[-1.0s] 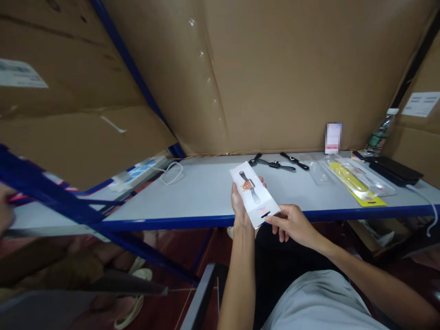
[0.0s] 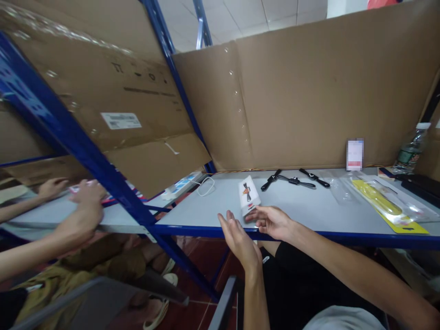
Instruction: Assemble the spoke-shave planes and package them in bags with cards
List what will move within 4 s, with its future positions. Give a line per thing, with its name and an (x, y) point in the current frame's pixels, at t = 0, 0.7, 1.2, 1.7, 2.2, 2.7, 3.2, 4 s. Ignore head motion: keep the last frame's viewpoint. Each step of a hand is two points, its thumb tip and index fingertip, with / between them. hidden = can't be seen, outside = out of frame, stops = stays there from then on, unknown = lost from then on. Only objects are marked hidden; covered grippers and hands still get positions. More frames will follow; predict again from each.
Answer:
packaged spokeshave with white card: (249, 198) (239, 189) stops
clear plastic blister: (388, 198) (388, 198) (388, 198) (388, 198) (386, 202) (380, 201) (376, 192) (386, 169)
left hand: (231, 220)/(219, 213) (277, 204)/(278, 201) (289, 203)/(288, 205) (287, 196)/(287, 197) (275, 177)/(273, 175) (297, 182)/(297, 178) (298, 185)/(301, 185) (297, 184)/(300, 184)
right hand: (253, 210)/(251, 217) (439, 241)/outside (392, 223)/(411, 224) (398, 228)/(420, 227) (409, 220)/(418, 213) (403, 208)/(411, 203) (395, 200)/(394, 198) (391, 201)/(395, 204)

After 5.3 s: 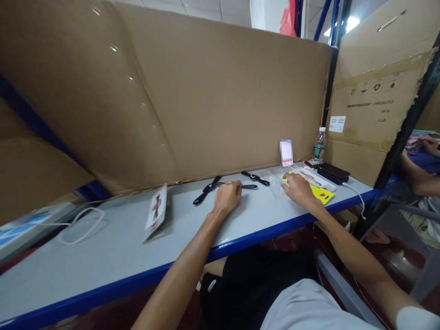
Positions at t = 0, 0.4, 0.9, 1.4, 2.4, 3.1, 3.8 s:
clear plastic blister: (276, 185) (276, 192) (280, 202) (288, 190) (189, 214) (166, 226) (175, 224)
black spokeshave plane: (207, 190) (207, 190) (207, 190) (207, 190) (207, 190) (209, 189) (255, 205)
left hand: (239, 187)/(242, 187) (239, 187)/(243, 187) (239, 189)/(243, 189) (255, 191)/(260, 194) (167, 211)/(185, 198) (139, 231)/(162, 212) (149, 222)/(171, 209)
right hand: (284, 184)/(285, 180) (273, 207)/(279, 204) (305, 224)/(295, 223) (322, 205)/(312, 201) (260, 255)/(259, 266) (192, 204)/(198, 195) (278, 219)/(263, 215)

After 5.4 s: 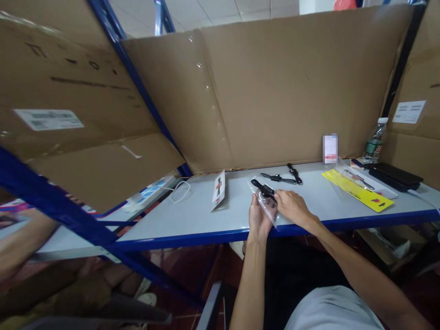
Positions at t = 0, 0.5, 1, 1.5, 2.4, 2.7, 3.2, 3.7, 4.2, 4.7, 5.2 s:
clear plastic blister: (265, 202) (263, 203) (264, 207) (262, 206) (263, 206) (261, 203) (265, 204) (274, 205) (277, 208) (274, 210) (265, 209)
black spokeshave plane: (266, 192) (264, 193) (263, 196) (263, 196) (262, 197) (261, 196) (267, 194) (270, 171) (273, 195) (270, 200) (263, 200)
left hand: (257, 191)/(264, 189) (254, 190)/(265, 187) (252, 193)/(266, 191) (251, 193)/(266, 189) (253, 192)/(268, 188) (249, 193)/(264, 189) (253, 192)/(264, 191) (259, 187)/(272, 185) (263, 189)/(278, 188) (262, 191)/(274, 187) (252, 194)/(266, 189)
right hand: (276, 196)/(275, 201) (273, 201)/(274, 199) (274, 204)/(268, 203) (270, 216)/(262, 204) (271, 217)/(270, 210) (270, 216)/(276, 215) (279, 205)/(270, 198) (267, 163)/(270, 169) (262, 166)/(271, 175) (270, 169)/(274, 166) (392, 159)/(388, 165)

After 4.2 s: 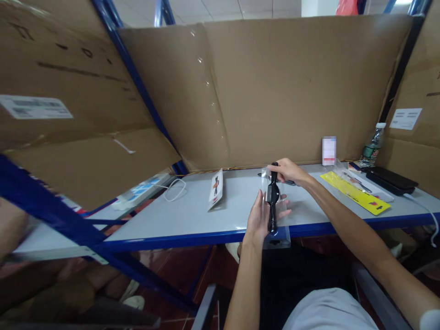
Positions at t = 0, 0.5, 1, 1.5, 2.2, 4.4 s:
yellow and white backing card: (355, 192) (355, 192) (355, 192) (349, 191) (360, 182) hidden
clear plastic blister: (276, 209) (273, 210) (265, 209) (263, 207) stops
black spokeshave plane: (273, 195) (269, 201) (261, 201) (260, 201) stops
left hand: (262, 189)/(278, 188) (261, 191)/(274, 188) (251, 193)/(265, 189) (248, 194)/(263, 185) (247, 196)/(263, 188) (243, 196)/(257, 191)
right hand: (262, 166)/(271, 175) (270, 169)/(273, 166) (392, 162)/(387, 169) (373, 205)/(382, 201) (378, 188)/(377, 188) unknown

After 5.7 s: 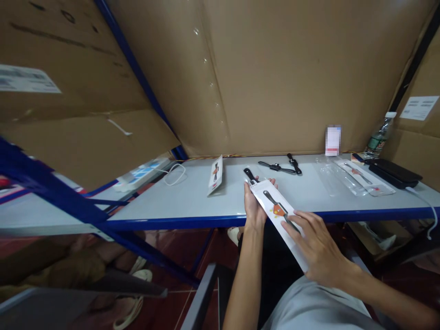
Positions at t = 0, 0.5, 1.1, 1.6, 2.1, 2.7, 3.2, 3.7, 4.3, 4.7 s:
yellow and white backing card: (282, 218) (261, 188) (264, 191) (245, 173) (231, 175) stops
clear plastic blister: (257, 189) (259, 191) (264, 194) (245, 175) (232, 178) stops
clear plastic blister: (362, 178) (362, 178) (362, 178) (362, 178) (362, 178) (362, 178) (361, 174) (273, 181) (254, 183) (255, 184)
right hand: (302, 254)/(280, 225) (252, 226)/(240, 189) (281, 199)/(285, 214) (251, 179)/(252, 184) (240, 179)/(245, 186) (368, 184)/(377, 180) (373, 176)/(372, 174) (296, 196)/(299, 199) (291, 179)/(290, 180) (287, 174)/(286, 174)

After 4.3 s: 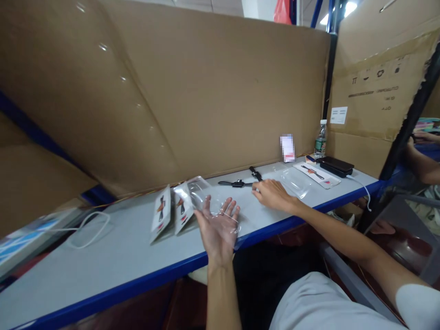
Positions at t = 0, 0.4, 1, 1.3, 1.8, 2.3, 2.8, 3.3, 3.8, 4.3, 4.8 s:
clear plastic blister: (212, 209) (213, 210) (214, 210) (224, 208) (224, 211) (225, 216) (224, 215) (230, 214) (233, 214) stops
black spokeshave plane: (239, 184) (239, 184) (249, 185) (245, 192) (220, 203) (220, 205) (221, 207) (233, 188) (230, 202) (230, 207) (228, 208)
left hand: (194, 206)/(210, 195) (194, 209)/(214, 195) (196, 208)/(213, 196) (207, 202)/(217, 193) (210, 205)/(227, 193) (206, 206)/(220, 201) (207, 207)/(226, 199) (211, 203)/(225, 196) (216, 203)/(230, 194) (218, 202)/(233, 196) (213, 204)/(230, 198)
right hand: (254, 193)/(254, 194) (251, 188)/(250, 188) (252, 190)/(263, 193) (253, 205)/(266, 207) (225, 223)/(233, 219) unknown

